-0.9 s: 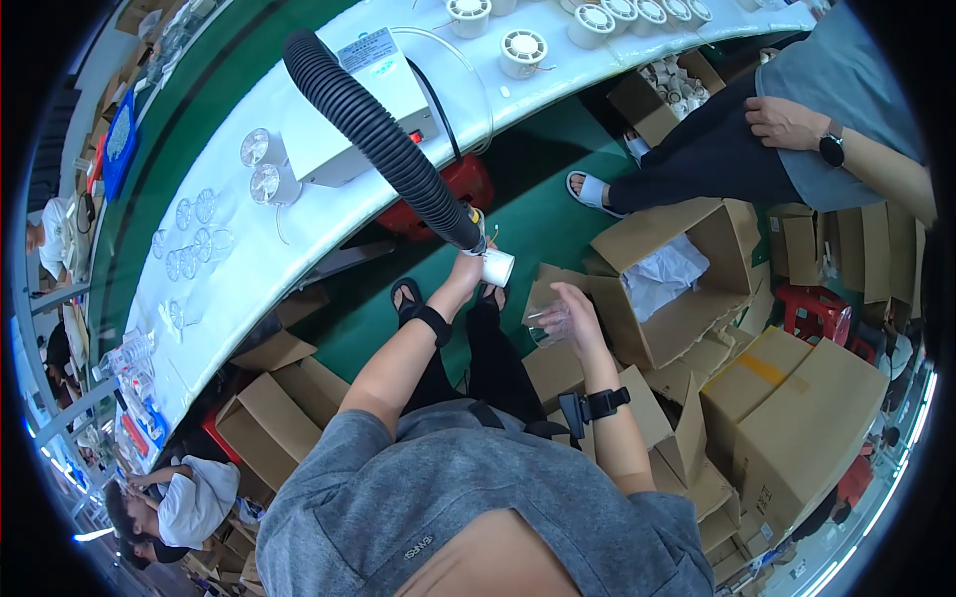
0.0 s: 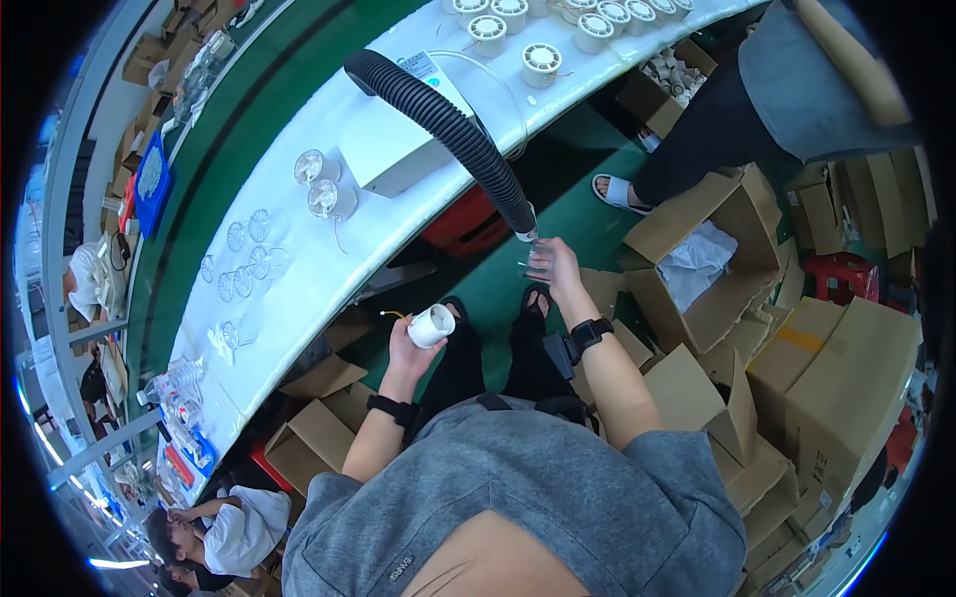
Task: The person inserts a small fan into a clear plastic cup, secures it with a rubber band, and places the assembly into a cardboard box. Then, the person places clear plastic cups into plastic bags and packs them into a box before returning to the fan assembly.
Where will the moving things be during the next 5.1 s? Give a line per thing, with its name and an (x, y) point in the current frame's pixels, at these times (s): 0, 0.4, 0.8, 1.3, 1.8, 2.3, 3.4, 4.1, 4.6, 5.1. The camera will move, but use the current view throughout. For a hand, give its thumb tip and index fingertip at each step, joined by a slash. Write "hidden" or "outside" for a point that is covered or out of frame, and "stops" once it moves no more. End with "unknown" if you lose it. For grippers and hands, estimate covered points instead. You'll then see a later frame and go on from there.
small white cylindrical fan: (432, 325) (473, 290) (433, 306) (372, 323) (357, 311) (358, 305) (350, 314) (325, 119) (303, 132) (303, 132)
clear plastic cup: (539, 263) (544, 310) (470, 320) (386, 326) (364, 310) (365, 304) (357, 313) (328, 120) (306, 134) (306, 134)
small white cylindrical fan: (541, 64) (541, 64) (541, 64) (541, 64) (541, 64) (541, 64) (541, 64) (541, 64) (541, 64) (558, 20)
left hand: (405, 316)/(423, 311) (472, 285)/(462, 270) (424, 307)/(417, 278) (324, 314)/(355, 296) (296, 300)/(341, 279) (313, 283)/(348, 274) (262, 367)/(317, 267) (274, 229)/(246, 219) (282, 260)/(298, 252) (315, 245)/(338, 243)
right hand: (551, 237)/(537, 241) (566, 303)/(555, 291) (462, 337)/(474, 292) (379, 370)/(381, 299) (365, 358)/(347, 285) (375, 354)/(335, 324) (371, 347)/(353, 273) (305, 134)/(320, 94) outside (560, 20)/(573, 10)

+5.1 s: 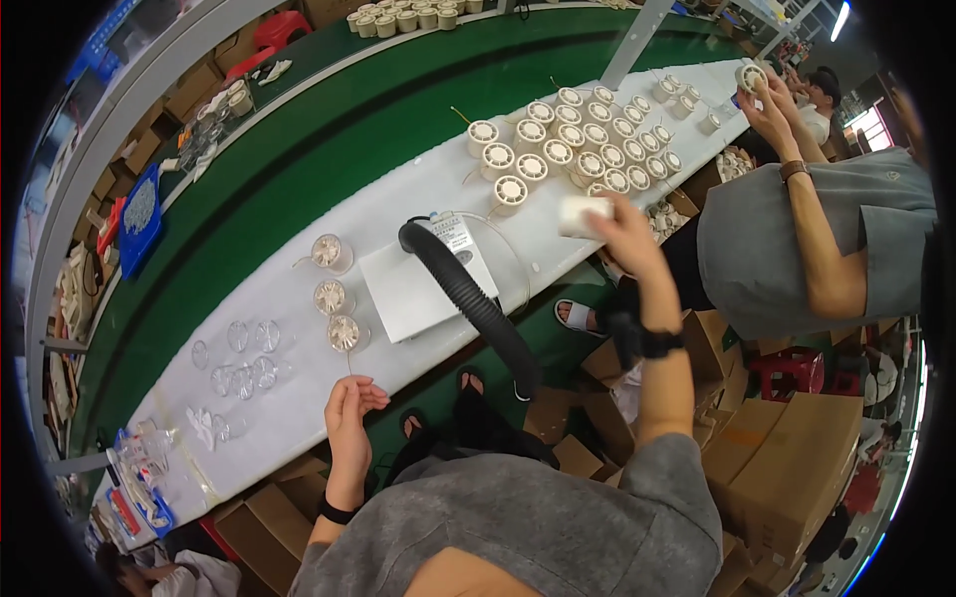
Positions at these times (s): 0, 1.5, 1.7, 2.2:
small white cylindrical fan: (584, 216) (443, 415) (500, 390) (504, 386)
clear plastic cup: (266, 336) (471, 502) (547, 510) (579, 489)
left hand: (350, 384)/(367, 382) (414, 407)/(438, 414) (486, 377)/(499, 386) (504, 371)/(516, 384)
right hand: (587, 218)/(593, 198) (506, 472)/(459, 479) (573, 494)/(531, 487) (605, 481)/(572, 472)

